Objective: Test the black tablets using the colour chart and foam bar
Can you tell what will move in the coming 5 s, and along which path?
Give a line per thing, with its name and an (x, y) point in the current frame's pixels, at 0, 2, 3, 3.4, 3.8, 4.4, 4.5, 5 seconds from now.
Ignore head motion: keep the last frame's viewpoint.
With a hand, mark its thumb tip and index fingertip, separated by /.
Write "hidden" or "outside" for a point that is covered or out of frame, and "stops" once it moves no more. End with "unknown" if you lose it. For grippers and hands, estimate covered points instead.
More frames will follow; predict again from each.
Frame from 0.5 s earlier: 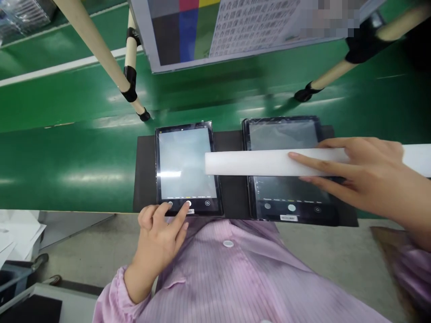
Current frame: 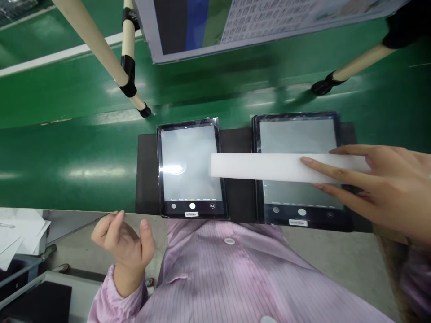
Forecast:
black tablet: (191, 169) (191, 169) (191, 169) (200, 170) (203, 172) (219, 119) (230, 112) (236, 108)
left hand: (144, 218)/(124, 209) (209, 226)/(216, 213) (174, 194)/(159, 178) (178, 195)/(162, 177) (175, 191)/(178, 179) (154, 261)/(134, 191) (221, 278)/(129, 191) unknown
right hand: (320, 177)/(304, 163) (402, 175)/(424, 159) (364, 195)/(355, 175) (258, 214)/(244, 168) (269, 184)/(246, 161) unknown

